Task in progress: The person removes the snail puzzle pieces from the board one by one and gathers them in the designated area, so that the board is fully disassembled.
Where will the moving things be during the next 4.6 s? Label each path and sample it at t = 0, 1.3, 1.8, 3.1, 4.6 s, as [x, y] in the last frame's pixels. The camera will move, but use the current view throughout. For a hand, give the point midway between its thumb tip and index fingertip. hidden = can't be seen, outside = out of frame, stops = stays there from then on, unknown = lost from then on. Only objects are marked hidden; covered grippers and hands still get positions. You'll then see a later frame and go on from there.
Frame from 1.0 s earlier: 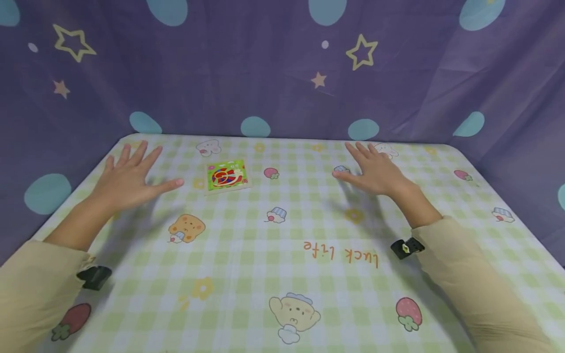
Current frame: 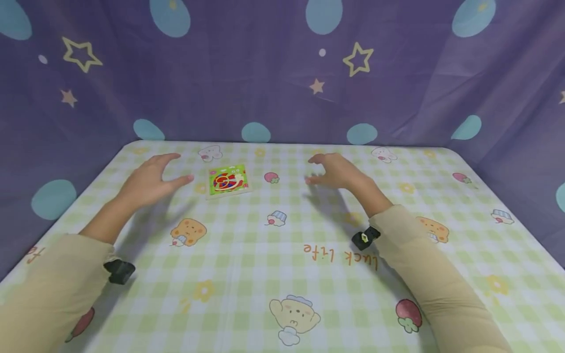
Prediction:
wooden snail puzzle board: [229, 180] [228, 180] [227, 180] [248, 204] [285, 238]
green corner puzzle piece with pink flower: [215, 172] hidden hidden hidden [271, 221]
green edge puzzle piece with white spots: [227, 171] [227, 170] [225, 172] [248, 192] [284, 220]
lime green corner puzzle piece: [239, 170] [239, 169] hidden hidden [295, 220]
red and green snail shell puzzle piece: [217, 180] [219, 180] [219, 181] [238, 203] [272, 234]
left hand: [180, 164] [206, 178] [210, 181] [231, 204] [266, 237]
right hand: [301, 171] [240, 176] [226, 176] [256, 205] [291, 241]

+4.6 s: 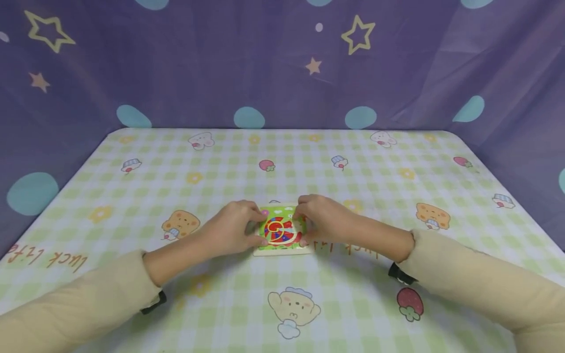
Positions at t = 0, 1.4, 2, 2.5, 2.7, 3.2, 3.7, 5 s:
left hand: [262, 230] [261, 220] [258, 215] [258, 212] [258, 212] [259, 211] [258, 210] [255, 199]
right hand: [289, 233] [289, 234] [275, 238] stops

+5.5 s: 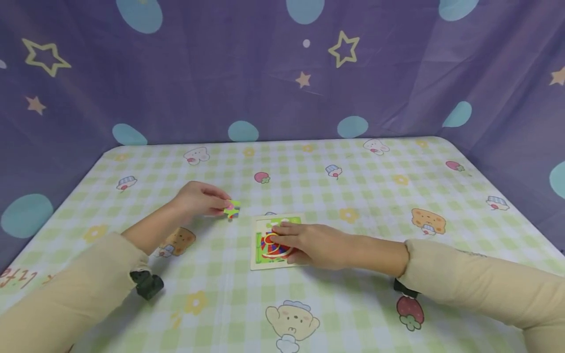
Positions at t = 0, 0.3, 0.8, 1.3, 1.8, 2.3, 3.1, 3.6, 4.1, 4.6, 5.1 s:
green corner puzzle piece with pink flower: [231, 209] [215, 208] [189, 213] [186, 214] stops
left hand: [223, 202] [207, 200] [182, 207] [178, 209] stops

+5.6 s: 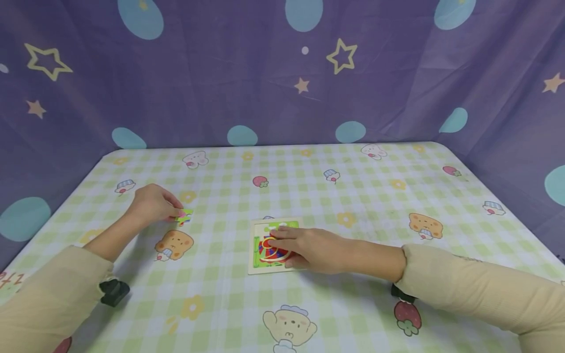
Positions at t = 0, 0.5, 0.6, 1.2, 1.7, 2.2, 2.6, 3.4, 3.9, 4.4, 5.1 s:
green edge puzzle piece with white spots: [275, 226] [275, 226] [275, 226] [275, 226] [275, 226] [275, 226] [281, 232] [283, 231] [283, 229] [265, 211] [209, 214]
left hand: [176, 213] [176, 215] [176, 215] [189, 207] [251, 223] [266, 232] [268, 229] [271, 226] [271, 223] [252, 206] [198, 211]

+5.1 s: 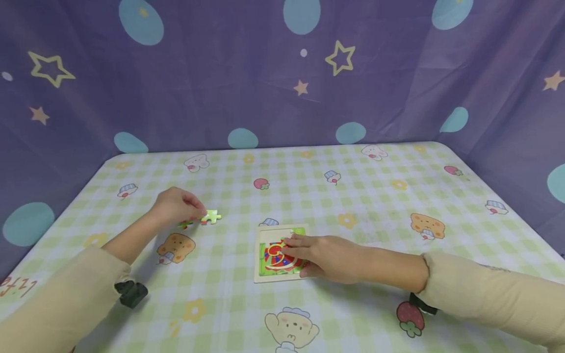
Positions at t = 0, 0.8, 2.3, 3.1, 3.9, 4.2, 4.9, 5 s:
lime green corner puzzle piece: [298, 231] [298, 231] [299, 234] [296, 226] [255, 210] [237, 211] [232, 216] [232, 216]
left hand: [199, 213] [204, 209] [287, 239] [287, 226] [246, 206] [230, 206] [231, 211] [238, 215]

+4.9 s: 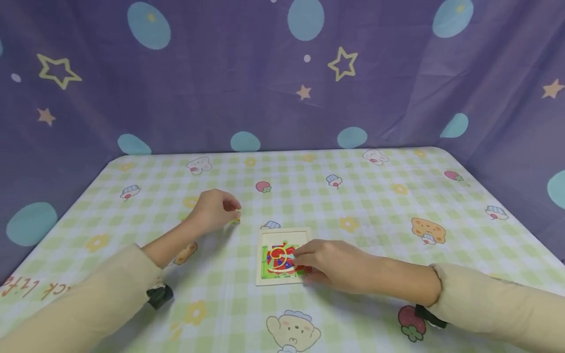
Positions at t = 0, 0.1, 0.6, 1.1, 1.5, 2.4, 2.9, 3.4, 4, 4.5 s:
red and green snail shell puzzle piece: [270, 254] [270, 254] [270, 254] [271, 254] [271, 254] [271, 253] [271, 255] [272, 255] [257, 239] [214, 227]
left hand: [234, 213] [240, 217] [263, 247] [265, 253] [265, 255] [261, 250] [261, 253] [262, 252] [246, 237] [202, 223]

